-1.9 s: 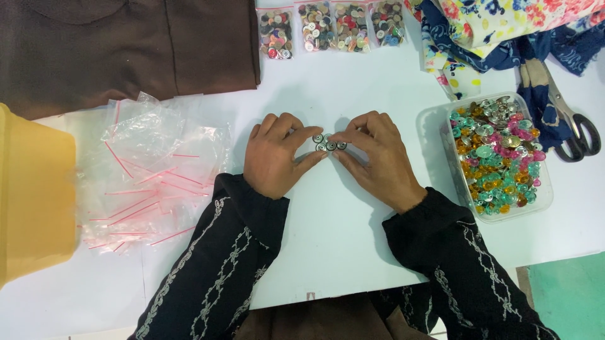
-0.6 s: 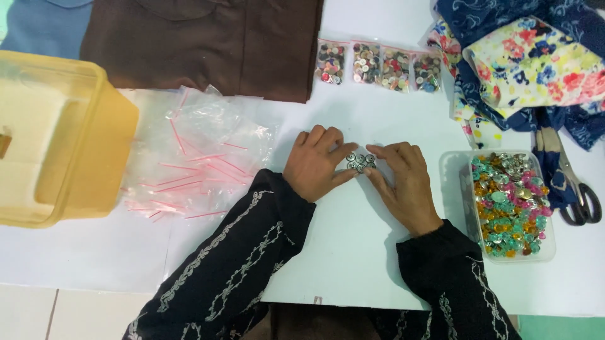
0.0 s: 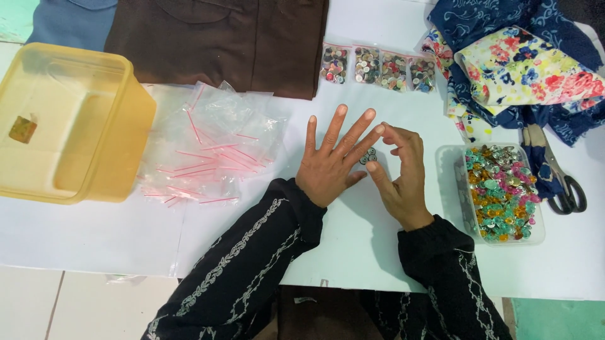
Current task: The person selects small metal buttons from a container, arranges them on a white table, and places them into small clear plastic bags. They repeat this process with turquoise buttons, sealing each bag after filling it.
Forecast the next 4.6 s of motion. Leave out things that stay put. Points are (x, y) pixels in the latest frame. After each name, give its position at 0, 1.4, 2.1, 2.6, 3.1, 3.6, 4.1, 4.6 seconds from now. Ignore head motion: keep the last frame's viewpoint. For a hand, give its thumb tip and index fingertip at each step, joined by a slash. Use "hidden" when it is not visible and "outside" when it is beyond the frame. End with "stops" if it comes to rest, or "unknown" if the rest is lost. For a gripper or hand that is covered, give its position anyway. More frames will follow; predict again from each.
small clear zip bag: hidden hidden hidden (215, 101) (214, 106) (333, 151) (362, 145) (353, 142)
left hand: (364, 171)/(385, 128) (376, 149)/(388, 131) (338, 170)/(350, 140) (212, 146)/(192, 104) (210, 143)/(188, 104) (332, 161)/(337, 142) (366, 146)/(364, 150) (308, 129)/(305, 91)
right hand: (367, 161)/(382, 125) (362, 149)/(359, 141) (322, 143)/(310, 151) (216, 146)/(199, 125) (221, 133)/(198, 118) (357, 150)/(348, 129) (372, 149)/(363, 146) (379, 141)/(371, 141)

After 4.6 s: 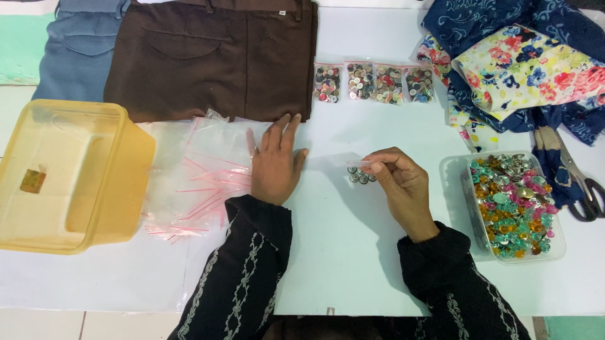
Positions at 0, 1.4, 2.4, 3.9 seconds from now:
left hand: (304, 151)/(297, 116) (356, 173)/(346, 169) (366, 191)/(363, 156) (354, 168)/(344, 136)
right hand: (374, 163)/(367, 163) (359, 177)/(356, 174) (364, 181)/(359, 174) (376, 171)/(371, 165)

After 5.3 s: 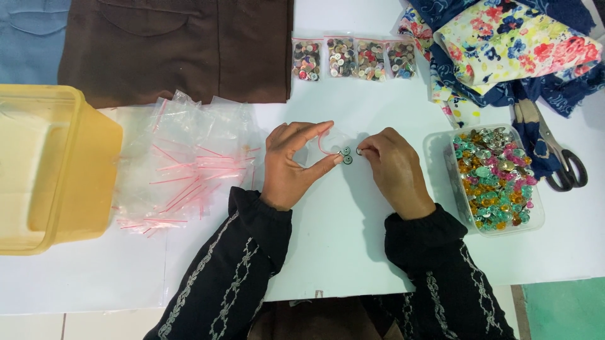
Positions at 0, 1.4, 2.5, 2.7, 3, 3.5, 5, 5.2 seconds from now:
small metal button: (346, 150) (362, 153) hidden hidden hidden hidden hidden hidden
right hand: (364, 150)/(362, 147) (363, 153)/(358, 148) (350, 156)/(343, 153) (353, 152)/(348, 148) (353, 151)/(346, 147) (352, 151)/(351, 149) (342, 169)/(331, 167) (348, 167)/(339, 165)

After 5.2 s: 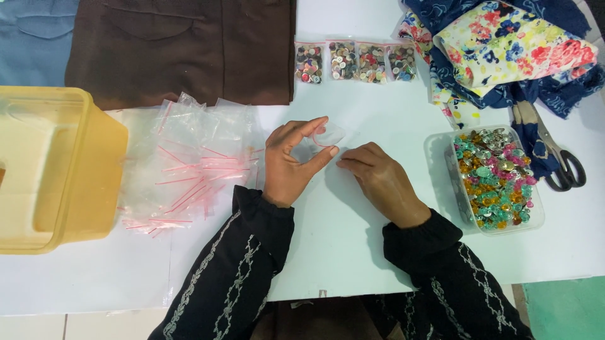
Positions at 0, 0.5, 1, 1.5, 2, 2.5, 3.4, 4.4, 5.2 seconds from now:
small clear zip bag: (328, 135) (333, 138) (330, 139) (340, 154) (349, 142) (346, 134) (336, 154) (341, 163) (343, 157)
left hand: (335, 148)/(325, 116) (339, 150)/(329, 117) (340, 152)/(333, 124) (327, 143)/(342, 135) (341, 161)/(337, 141) (337, 158)/(333, 136) (344, 170)/(342, 150) (339, 148)/(343, 149) (330, 142)/(338, 136)
right hand: (351, 166)/(342, 164) (359, 151)/(355, 146) (363, 130)/(357, 119) (344, 158)/(345, 159) (353, 147)/(351, 146) (341, 158)/(346, 143) (353, 144)/(347, 146) (352, 146)/(347, 149) (346, 151)/(343, 154)

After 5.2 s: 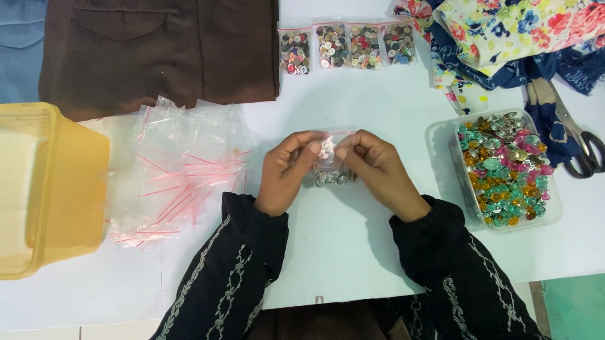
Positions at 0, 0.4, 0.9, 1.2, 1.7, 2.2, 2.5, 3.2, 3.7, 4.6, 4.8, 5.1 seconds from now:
small clear zip bag: (334, 159) (363, 124) (326, 127) (332, 129) (338, 126) (336, 124) (336, 127) (341, 140) (337, 135) (341, 135) (340, 139) (345, 145)
left hand: (318, 143)/(327, 136) (329, 155)/(319, 120) (316, 142)/(327, 126) (336, 158)/(331, 142) (327, 151)/(329, 125) (325, 152)/(324, 125) (328, 157)/(324, 129) (327, 158)/(326, 132) (323, 153)/(319, 129) (340, 165)/(329, 135) (337, 165)/(330, 138) (334, 163)/(330, 139)
right hand: (337, 151)/(334, 154) (372, 120)/(369, 128) (354, 137)/(357, 119) (340, 151)/(344, 138) (344, 146)/(346, 128) (344, 146)/(353, 128) (338, 151)/(341, 147) (338, 146)/(337, 150) (329, 170)/(335, 150) (338, 151)/(339, 152) (337, 147)/(334, 146) (339, 149)/(338, 150)

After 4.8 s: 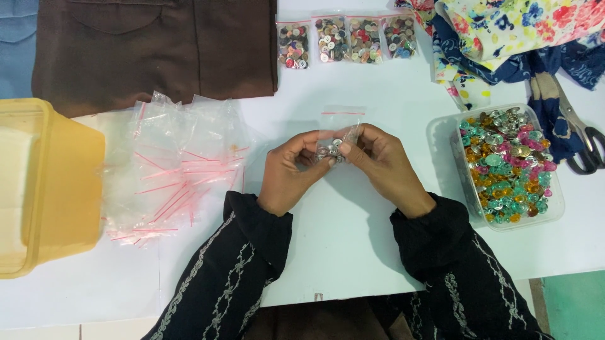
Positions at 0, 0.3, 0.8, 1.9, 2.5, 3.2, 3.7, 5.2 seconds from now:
small clear zip bag: (338, 135) (343, 141) (348, 143) (368, 118) (321, 125) (336, 127) (326, 125) (331, 131)
left hand: (336, 162)/(329, 133) (332, 160)/(329, 135) (333, 157)/(329, 137) (319, 141)/(318, 118) (318, 145)/(328, 121) (333, 158)/(328, 130) (330, 150)/(331, 145) (329, 143)/(333, 140)
right hand: (336, 143)/(332, 142) (338, 145)/(336, 146) (338, 148)/(339, 151) (372, 120)/(360, 127) (359, 129)/(352, 121) (335, 157)/(339, 146) (337, 154)/(337, 148) (339, 147)/(340, 154)

